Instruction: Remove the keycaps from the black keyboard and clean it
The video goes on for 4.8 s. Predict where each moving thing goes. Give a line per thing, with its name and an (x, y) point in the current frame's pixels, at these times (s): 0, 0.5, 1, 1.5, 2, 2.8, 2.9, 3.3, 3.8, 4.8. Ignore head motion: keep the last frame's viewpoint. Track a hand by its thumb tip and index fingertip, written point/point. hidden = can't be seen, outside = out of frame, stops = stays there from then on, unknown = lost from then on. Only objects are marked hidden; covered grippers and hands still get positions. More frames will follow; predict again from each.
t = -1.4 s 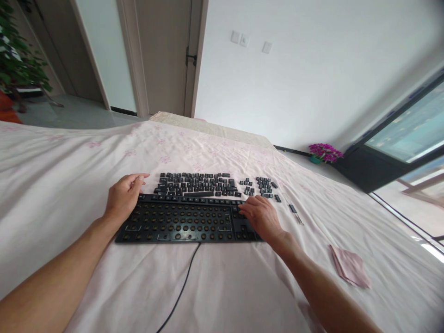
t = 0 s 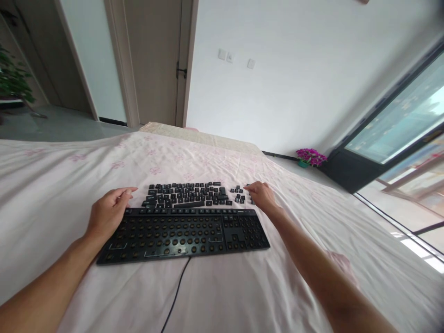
small black keycap: (238, 187) (238, 187) (237, 185) (221, 182) (200, 222) (202, 227) (226, 217) (237, 215) stops
left hand: (130, 192)/(134, 189) (131, 192)/(135, 189) (131, 192)/(135, 189) (156, 194)/(155, 183) (198, 226)/(198, 217) (186, 238)/(190, 224) (165, 221)/(168, 204) (124, 202)/(126, 193) (127, 203)/(128, 195) (127, 205)/(128, 196)
right hand: (252, 190)/(244, 189) (243, 185)/(238, 185) (239, 187)/(237, 186) (221, 183)/(221, 180) (202, 222)/(203, 218) (210, 235)/(208, 232) (226, 223)/(224, 218) (241, 217)/(239, 215) (238, 218)/(236, 217) (247, 231)/(234, 218)

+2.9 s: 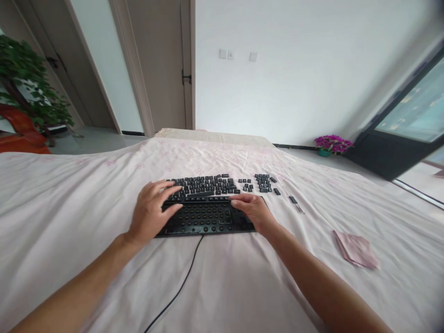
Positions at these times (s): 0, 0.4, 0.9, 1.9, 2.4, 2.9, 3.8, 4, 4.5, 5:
small black keycap: (231, 200) (245, 201) (243, 203) (244, 204) (244, 205) (244, 205) (244, 205) (244, 205) hidden hidden
small black keycap: (240, 180) (240, 180) (240, 180) (240, 180) (240, 180) (240, 180) (238, 179) (238, 179) (217, 188) (204, 205)
left hand: (179, 203)/(180, 189) (147, 191)/(148, 186) (149, 193)/(149, 187) (150, 193)/(150, 188) (149, 194)/(149, 189) (151, 195)/(150, 190) (151, 195)/(151, 190) (151, 195)/(151, 190) (172, 195)/(175, 191) (202, 206)/(203, 201)
right hand: (231, 204)/(230, 201) (248, 202)/(246, 200) (245, 203)/(243, 203) (254, 214)/(241, 204) (266, 199)/(255, 194) (254, 182)/(249, 180) (240, 179)/(238, 180) (239, 180)/(237, 182) (218, 189)/(216, 187) (205, 206)/(207, 206)

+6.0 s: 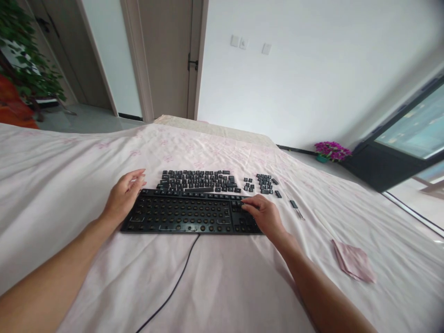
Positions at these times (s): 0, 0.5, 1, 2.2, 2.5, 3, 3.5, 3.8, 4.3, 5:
small black keycap: (242, 203) (234, 206) (233, 206) (233, 205) (233, 206) (234, 206) (235, 207) (234, 206) (225, 212) (209, 214)
left hand: (143, 178)/(145, 171) (141, 178)/(144, 172) (143, 179)/(146, 174) (144, 179)/(148, 175) (144, 179)/(148, 175) (144, 179)/(148, 176) (144, 180)/(149, 176) (145, 181)/(149, 175) (207, 219)/(209, 208) (204, 219)/(209, 211)
right hand: (245, 205)/(242, 203) (238, 208)/(235, 207) (237, 207)/(234, 209) (238, 208)/(234, 207) (238, 209)/(234, 209) (241, 211)/(234, 208) (239, 209)/(235, 209) (240, 208)/(236, 208) (229, 211)/(226, 214) (213, 215)/(210, 219)

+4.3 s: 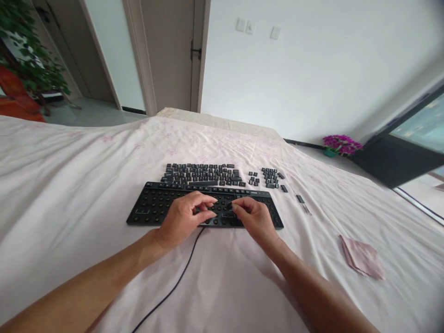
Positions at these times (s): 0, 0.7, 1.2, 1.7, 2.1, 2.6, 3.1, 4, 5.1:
small black keycap: (230, 205) (214, 208) (210, 207) (210, 207) (209, 208) (244, 196) (245, 200) (240, 200) (239, 200)
left hand: (212, 212)/(214, 201) (209, 212)/(214, 204) (209, 209)/(208, 204) (208, 210)/(208, 204) (208, 209)/(208, 205) (174, 183)/(176, 177) (157, 178)/(158, 175) stops
right hand: (234, 205)/(231, 208) (218, 209)/(215, 212) (213, 207)/(213, 212) (214, 207)/(214, 213) (213, 210)/(210, 212) (247, 199)/(243, 197) (249, 203)/(244, 201) (246, 205)/(241, 205) (244, 202)/(239, 201)

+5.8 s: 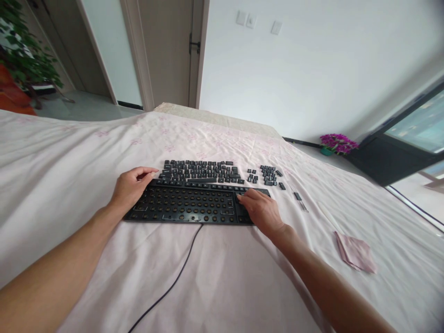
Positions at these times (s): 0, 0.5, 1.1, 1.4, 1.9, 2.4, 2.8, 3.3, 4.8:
small black keycap: (250, 171) (250, 171) (250, 171) (250, 171) (251, 168) (247, 163) (215, 182) (202, 190) (229, 183)
left hand: (153, 174)/(156, 172) (153, 174)/(156, 172) (153, 174)/(156, 172) (150, 174)/(152, 170) (151, 173)/(151, 170) (150, 171)/(151, 167) (195, 183)/(198, 182) (202, 189)/(206, 188) (166, 165)/(168, 165)
right hand: (243, 200)/(239, 200) (246, 208)/(237, 198) (268, 191)/(254, 184) (266, 175)/(260, 172) (251, 169)/(250, 169) (247, 168)/(243, 163) (218, 184)/(216, 163) (206, 192)/(200, 170) (229, 188)/(225, 189)

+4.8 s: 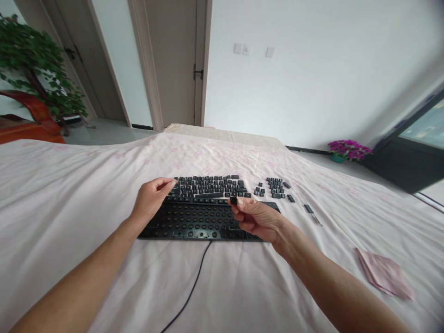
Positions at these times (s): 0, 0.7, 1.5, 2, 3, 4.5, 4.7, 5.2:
small black keycap: (234, 200) (256, 214) (251, 214) stops
left hand: (176, 184)/(176, 183) (165, 192)/(164, 192) stops
right hand: (234, 204)/(231, 205) (258, 217)/(255, 215) (256, 216)/(251, 216) (261, 223)/(251, 212) (256, 219)/(248, 215) (253, 216)/(250, 214) stops

